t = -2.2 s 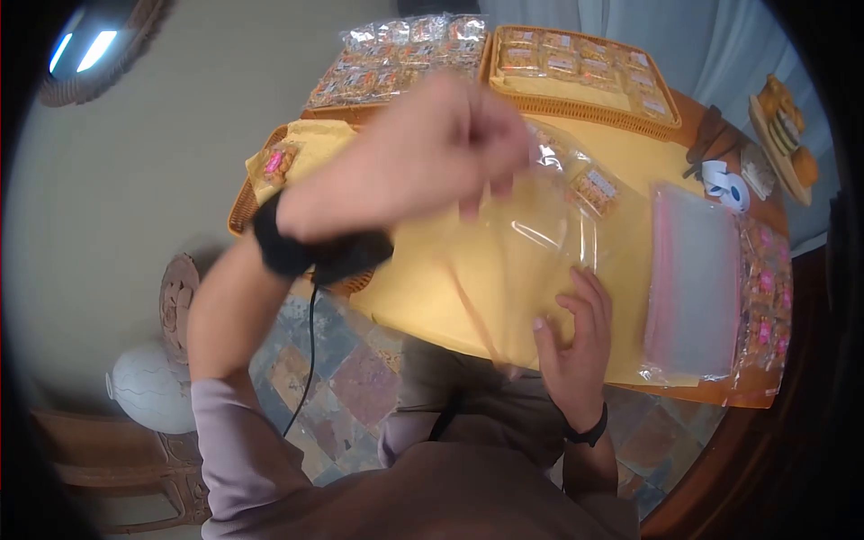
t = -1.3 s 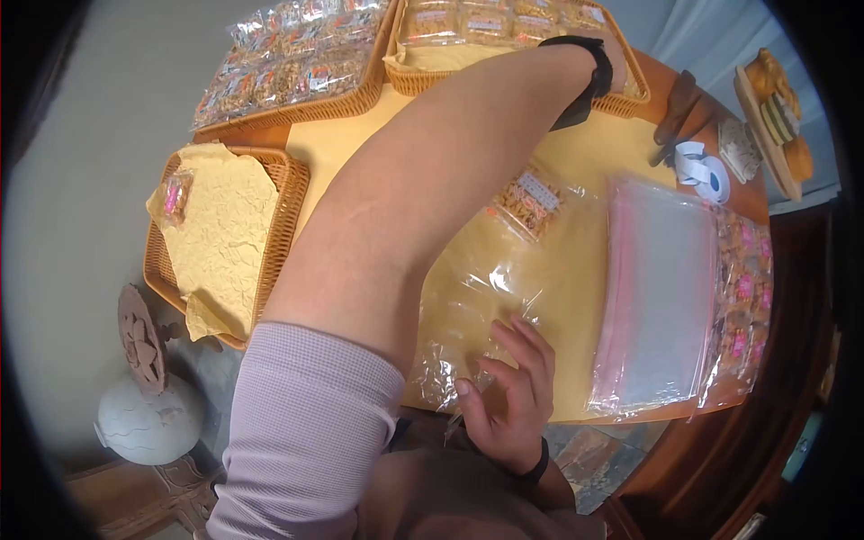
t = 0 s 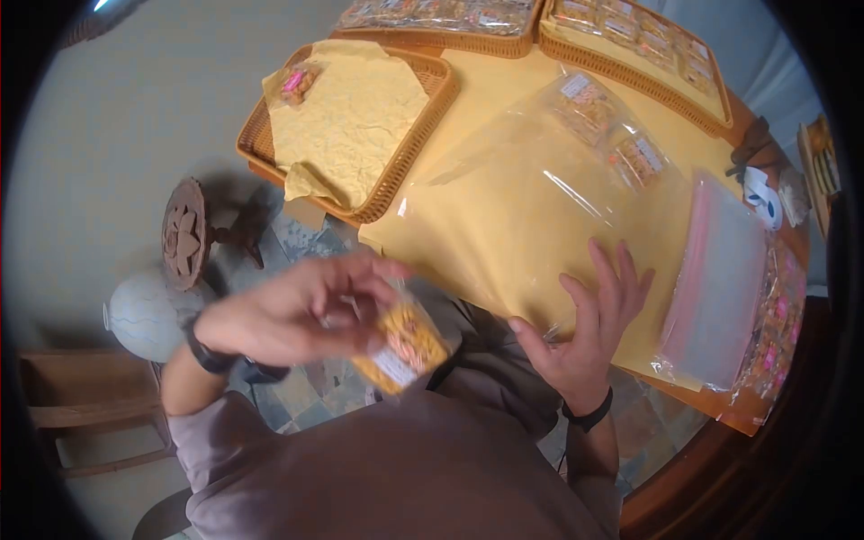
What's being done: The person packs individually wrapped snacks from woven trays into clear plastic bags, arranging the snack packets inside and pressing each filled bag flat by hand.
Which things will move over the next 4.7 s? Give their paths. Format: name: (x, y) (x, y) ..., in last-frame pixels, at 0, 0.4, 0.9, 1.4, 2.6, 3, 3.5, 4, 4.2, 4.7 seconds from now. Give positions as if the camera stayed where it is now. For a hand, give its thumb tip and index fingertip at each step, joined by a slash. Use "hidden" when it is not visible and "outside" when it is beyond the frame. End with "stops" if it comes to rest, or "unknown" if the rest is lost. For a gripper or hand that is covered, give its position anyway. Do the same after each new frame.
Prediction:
large clear plastic bag: (537, 202) (532, 206) (525, 212) (530, 212) (524, 208) (540, 191) (541, 189) (541, 188) (542, 186) (551, 188)
wrapped yellow snack packet: (401, 346) (452, 287) (322, 306) (313, 283) (414, 319) (569, 235) (611, 200) (601, 169) (603, 171) (622, 177)
left hand: (373, 348)/(411, 273) (436, 304)/(438, 228) (314, 310)/(308, 271) (321, 281)/(310, 251) (391, 312)/(390, 267) (553, 250)/(544, 210) (617, 194)/(608, 173) (598, 162)/(583, 132) (603, 167)/(595, 145) (611, 208)/(637, 181)
right hand: (522, 316)/(569, 280) (523, 305)/(545, 274) (538, 290)/(550, 282) (550, 287)/(553, 290) (556, 285)/(559, 290) (571, 305)/(577, 304) (561, 305)/(569, 306) (561, 306)/(566, 309) (563, 304)/(568, 305) (570, 299)/(574, 299)

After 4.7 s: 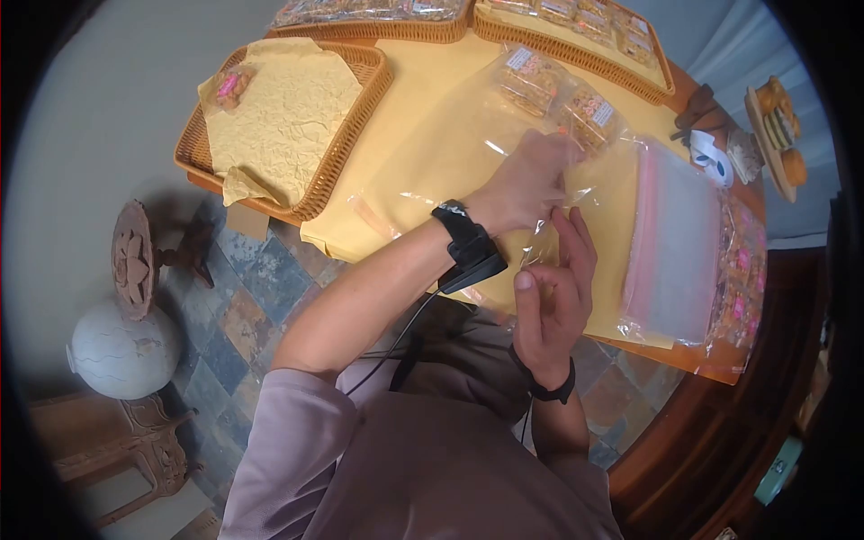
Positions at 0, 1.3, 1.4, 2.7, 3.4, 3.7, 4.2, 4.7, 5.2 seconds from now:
large clear plastic bag: (493, 162) (482, 191) (471, 194) (462, 202) (461, 210) (451, 216) (449, 212) (469, 179) (485, 165)
left hand: (556, 179)/(580, 150) (409, 327)/(388, 279) (405, 308)/(380, 256) (362, 242)/(361, 244) (364, 238)/(368, 236) (340, 240)/(347, 239) (287, 236)/(296, 237) (363, 76)/(364, 70) outside
right hand: (525, 271)/(529, 270) (526, 266)/(528, 267) (525, 264)/(527, 266) (520, 259)/(525, 257) (522, 259)/(525, 251) (524, 259)/(526, 254) (525, 259)/(525, 257) (508, 275)/(523, 269) (490, 288)/(518, 271)

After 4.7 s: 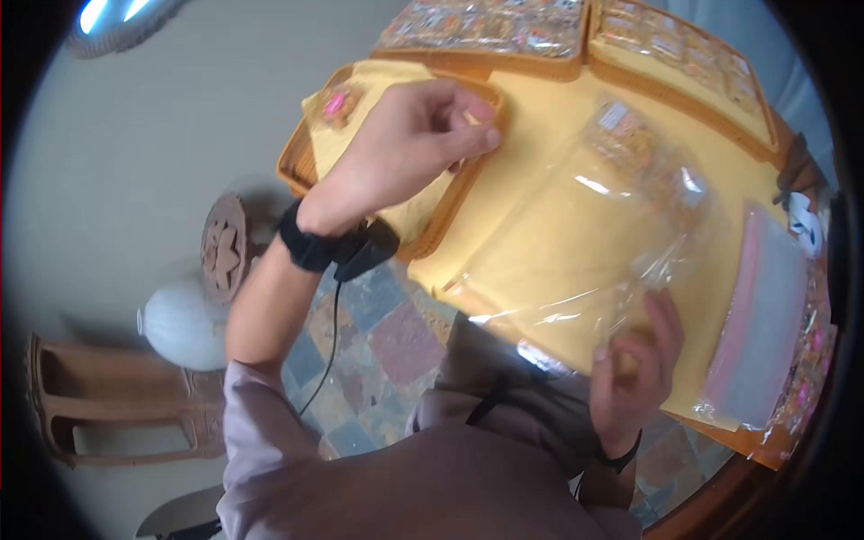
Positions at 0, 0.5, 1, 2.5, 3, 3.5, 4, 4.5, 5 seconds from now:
large clear plastic bag: (587, 243) (603, 227) (597, 231) (571, 254) (588, 247) (596, 241) (584, 248) (589, 258) (594, 250)
wrapped yellow snack packet: (618, 30) hidden hidden (607, 166) (537, 365) (564, 361) (550, 356) (554, 242) (587, 214)
left hand: (491, 127)/(490, 117) (655, 39)/(648, 37) (631, 55)/(616, 48) (594, 214)/(586, 168) (508, 377)/(549, 351) (538, 364)/(552, 339) (528, 372)/(527, 372) (551, 321)/(560, 264) (584, 332)/(585, 242)
right hand: (608, 347)/(624, 344) (589, 357)/(619, 345) (583, 352)/(616, 332) (602, 342)/(617, 345) (615, 353)/(621, 358) (616, 352)/(624, 357) (629, 372)/(635, 375) (619, 380)/(628, 387) (620, 376)/(626, 383)

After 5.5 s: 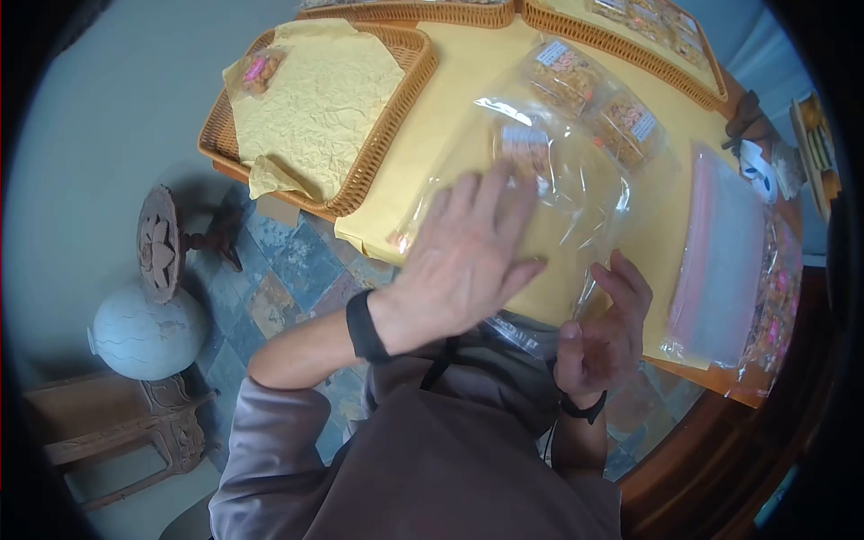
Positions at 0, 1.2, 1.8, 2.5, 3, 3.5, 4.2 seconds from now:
wrapped yellow snack packet: (524, 153) (529, 114) (535, 122) stops
wrapped yellow snack packet: (610, 4) (610, 4) (610, 4) (612, 10) (625, 16) (604, 65) (494, 264)
left hand: (530, 261)/(521, 176) (553, 245)/(542, 151) (596, 210)/(585, 207) (603, 1)/outside (615, 21)/(596, 7) outside (482, 253)/(471, 208)
right hand: (574, 314)/(585, 327) (571, 312)/(584, 324) (614, 303)/(648, 290) (656, 43)/(666, 39) (636, 28)/(650, 44) (617, 160)/(632, 80) (590, 262)/(572, 201)

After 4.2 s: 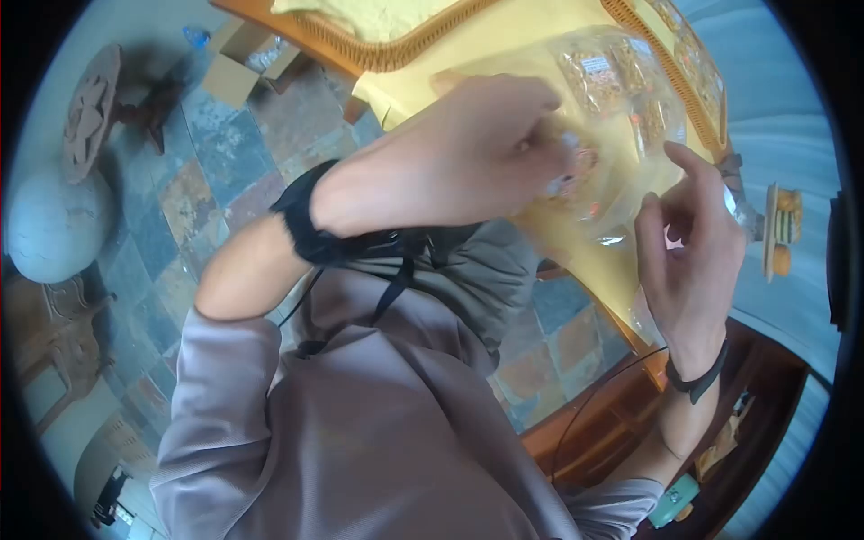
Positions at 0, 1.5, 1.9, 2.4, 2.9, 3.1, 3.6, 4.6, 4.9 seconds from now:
wrapped yellow snack packet: (591, 78) (591, 78) (594, 72) (604, 80) (612, 83) hidden hidden (620, 84) (625, 85)
wrapped yellow snack packet: (567, 173) (643, 152) (652, 150) (657, 159) (657, 160) (650, 158) (646, 146) (661, 150) (661, 150)
left hand: (564, 158)/(545, 115) (608, 156)/(641, 109) (609, 164)/(648, 93) (608, 174)/(662, 122) (614, 182)/(658, 108) (616, 175)/(647, 87) (616, 168)/(648, 93) (576, 182)/(604, 82) (569, 192)/(608, 76)
right hand: (649, 205)/(661, 149) (576, 225)/(649, 195) (595, 248)/(647, 198) (589, 249)/(643, 195) (620, 257)/(674, 216) (704, 223)/(705, 199) (693, 171)/(687, 164) (593, 200)/(661, 191) (589, 202)/(660, 187)

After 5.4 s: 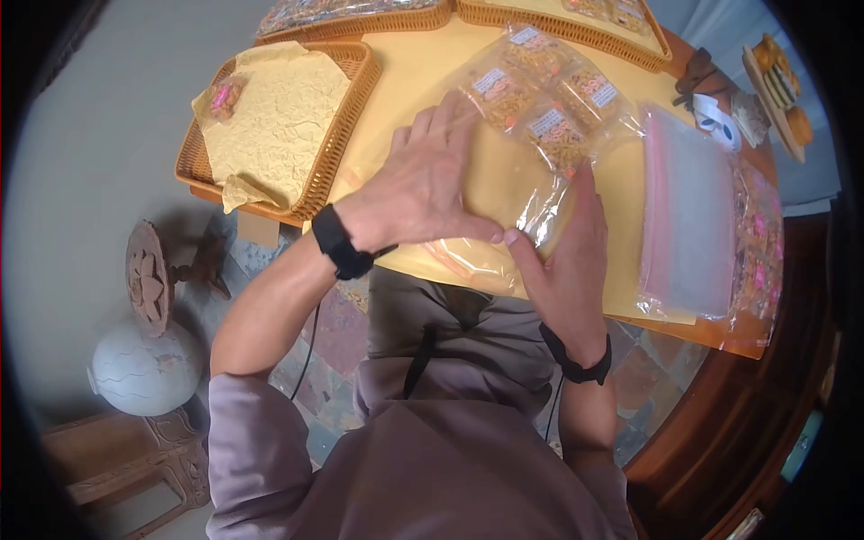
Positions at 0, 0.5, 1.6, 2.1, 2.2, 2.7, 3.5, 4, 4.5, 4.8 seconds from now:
large clear plastic bag: (499, 162) (492, 163) (487, 165) (487, 168) (487, 168) (490, 167) (505, 155) (487, 137) (510, 165) (517, 142)
left hand: (493, 234)/(471, 104) (475, 248)/(459, 148) (628, 204)/(559, 109) unknown

